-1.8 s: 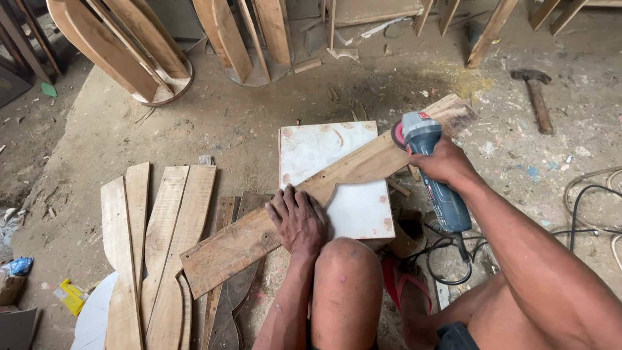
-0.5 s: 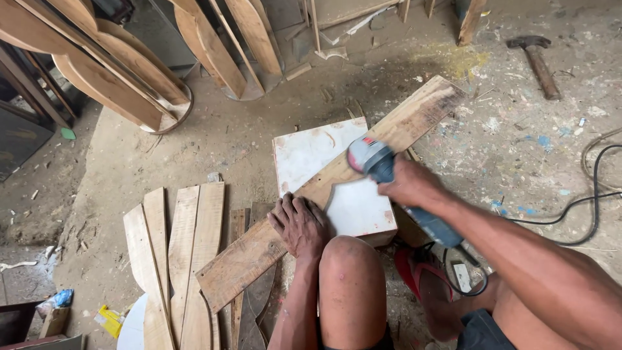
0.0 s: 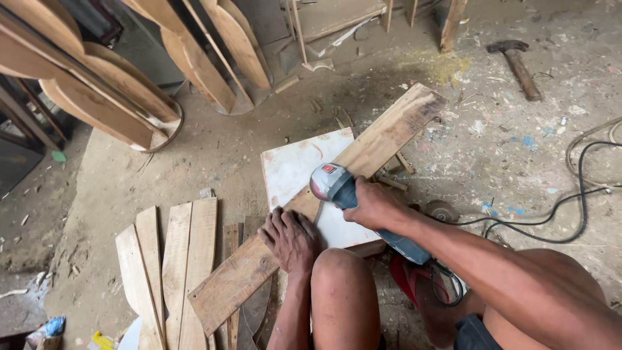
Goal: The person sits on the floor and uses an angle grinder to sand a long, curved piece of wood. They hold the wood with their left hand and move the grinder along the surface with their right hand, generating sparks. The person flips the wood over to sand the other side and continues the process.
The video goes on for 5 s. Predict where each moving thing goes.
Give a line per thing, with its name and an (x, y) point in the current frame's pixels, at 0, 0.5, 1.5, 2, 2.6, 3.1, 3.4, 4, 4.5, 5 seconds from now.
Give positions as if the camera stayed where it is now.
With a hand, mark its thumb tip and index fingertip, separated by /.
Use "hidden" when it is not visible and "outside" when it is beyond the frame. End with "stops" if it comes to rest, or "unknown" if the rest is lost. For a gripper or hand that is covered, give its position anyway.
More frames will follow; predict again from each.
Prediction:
blue angle grinder: (365, 210) (436, 155) (426, 170) (387, 179) (369, 202) (437, 148) (414, 173) (429, 168) (402, 191) (423, 192)
right hand: (343, 212)/(362, 190) (407, 153)/(434, 139) (396, 167)/(422, 151) (361, 178)/(383, 156) (344, 202)/(363, 180) (408, 147)/(436, 135) (387, 174)/(412, 154) (401, 165)/(428, 151) (383, 193)/(398, 174) (392, 191)/(417, 173)

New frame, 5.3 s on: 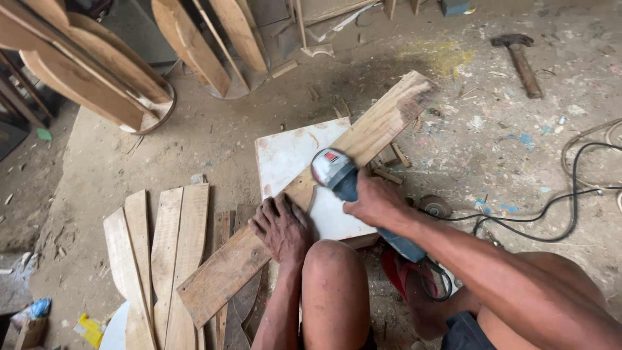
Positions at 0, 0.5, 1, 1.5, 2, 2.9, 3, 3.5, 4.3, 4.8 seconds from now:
blue angle grinder: (364, 202) (429, 163) (474, 125) (472, 111) (448, 125) (458, 122) (451, 130) (445, 116) (403, 148) (463, 116)
right hand: (342, 204)/(364, 181) (405, 162)/(430, 148) (453, 120)/(474, 114) (450, 102)/(468, 103) (424, 125)/(443, 110) (433, 121)/(450, 110) (430, 129)/(444, 114) (421, 115)/(435, 104) (386, 147)/(398, 129) (442, 109)/(464, 103)

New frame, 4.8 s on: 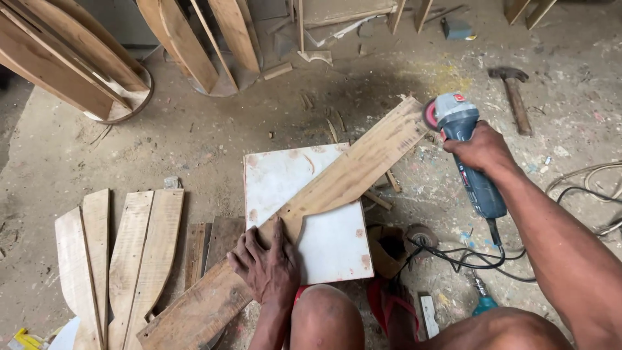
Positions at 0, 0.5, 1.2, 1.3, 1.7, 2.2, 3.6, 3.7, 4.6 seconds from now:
blue angle grinder: (468, 156) (483, 148) (436, 129) (443, 129) (471, 145) (448, 133) (350, 225) (344, 235) (384, 222)
long curved wooden plank: (291, 219) (289, 217) (289, 220) (288, 219) (289, 219) (288, 218) (286, 222) (281, 227) (289, 222)
left hand: (289, 241)/(279, 220) (288, 242)/(276, 221) (288, 242)/(275, 221) (289, 242)/(275, 221) (290, 239)/(277, 220) (286, 241)/(275, 220) (278, 241)/(258, 227) stops
right hand: (448, 146)/(469, 142) (465, 140)/(477, 148) (417, 121)/(430, 126) (423, 122)/(436, 125) (452, 132)/(463, 135) (426, 128)/(439, 128) (328, 231)/(346, 206) (322, 240)/(339, 215) (357, 227)/(380, 202)

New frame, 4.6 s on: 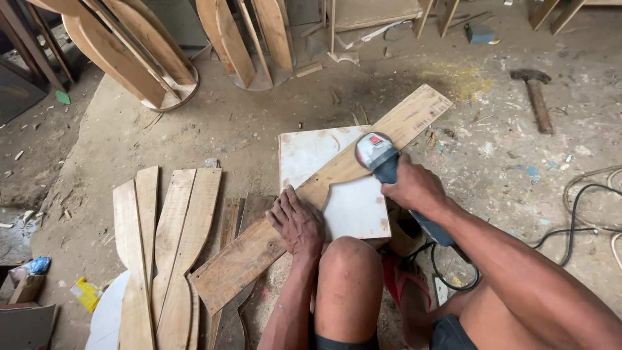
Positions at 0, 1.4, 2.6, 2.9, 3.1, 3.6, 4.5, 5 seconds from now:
blue angle grinder: (403, 188) (423, 156) (468, 140) (462, 145) (430, 172) (496, 184) (522, 193) (474, 184)
long curved wooden plank: (319, 188) (324, 192) (321, 187) (326, 188) (325, 188) (329, 181) (181, 141) (313, 194)
left hand: (309, 206)/(289, 188) (312, 207)/(298, 202) (312, 204)/(298, 202) (315, 204)/(302, 201) (315, 201)/(304, 202) (344, 189)/(327, 166) (187, 157)/(171, 156) (310, 203)/(327, 204)
right hand: (379, 190)/(400, 172) (404, 152)/(420, 138) (451, 133)/(468, 130) (441, 137)/(458, 132) (415, 165)/(428, 151) (492, 167)/(490, 165) (533, 178)/(517, 169) (477, 173)/(466, 165)

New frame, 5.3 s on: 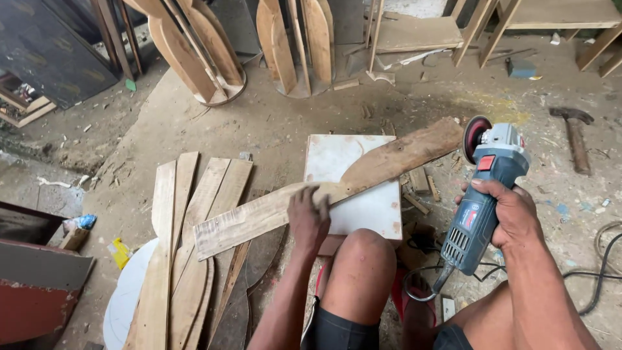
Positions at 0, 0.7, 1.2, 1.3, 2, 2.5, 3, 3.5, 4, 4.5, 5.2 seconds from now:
blue angle grinder: (483, 196) (496, 146) (490, 139) (490, 140) (448, 154) (398, 177) (395, 177) (462, 135) (502, 126) (463, 140) (396, 188)
left hand: (328, 199)/(318, 189) (345, 203)/(323, 184) (346, 201)/(324, 183) (346, 201)/(323, 182) (343, 199)/(325, 185) (333, 196)/(324, 190) stops
right hand: (480, 186)/(477, 180) (484, 142)/(492, 147) (477, 135)/(486, 132) (475, 136)/(484, 133) (422, 154)/(444, 144) (370, 182)/(391, 168) (372, 184)/(387, 170) (446, 130)/(456, 131) (490, 122)/(497, 120) (445, 139)/(452, 133) (379, 194)/(391, 178)

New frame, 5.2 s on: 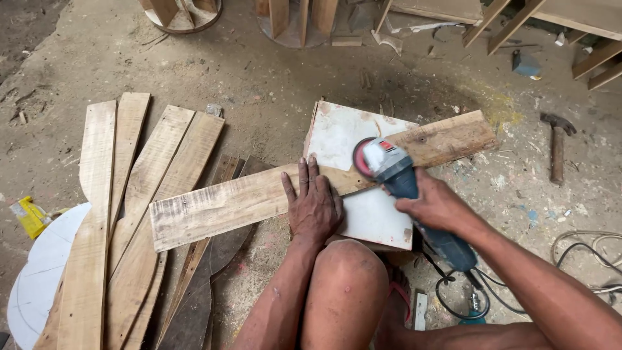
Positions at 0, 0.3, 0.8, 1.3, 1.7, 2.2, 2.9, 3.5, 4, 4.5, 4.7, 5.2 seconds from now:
blue angle grinder: (416, 201) (469, 168) (413, 207) (484, 163) (414, 194) (486, 163) (425, 212) (437, 197) (459, 207) (431, 228) (477, 217) (526, 195)
left hand: (332, 191)/(323, 185) (333, 192)/(323, 184) (332, 193)/(322, 184) (333, 193)/(324, 184) (332, 192)/(323, 182) (335, 189)/(324, 186) (329, 187)/(324, 183) (330, 187)/(325, 182) (329, 184)/(325, 178) (333, 188)/(324, 167) stops
right hand: (395, 205)/(409, 187) (442, 167)/(459, 158) (392, 211)/(406, 188) (469, 158)/(483, 154) (392, 195)/(407, 176) (467, 159)/(474, 158) (407, 213)/(419, 192) (411, 199)/(429, 182) (434, 204)/(454, 194) (403, 223)/(428, 211) (449, 207)/(472, 198) (508, 186)/(523, 184)

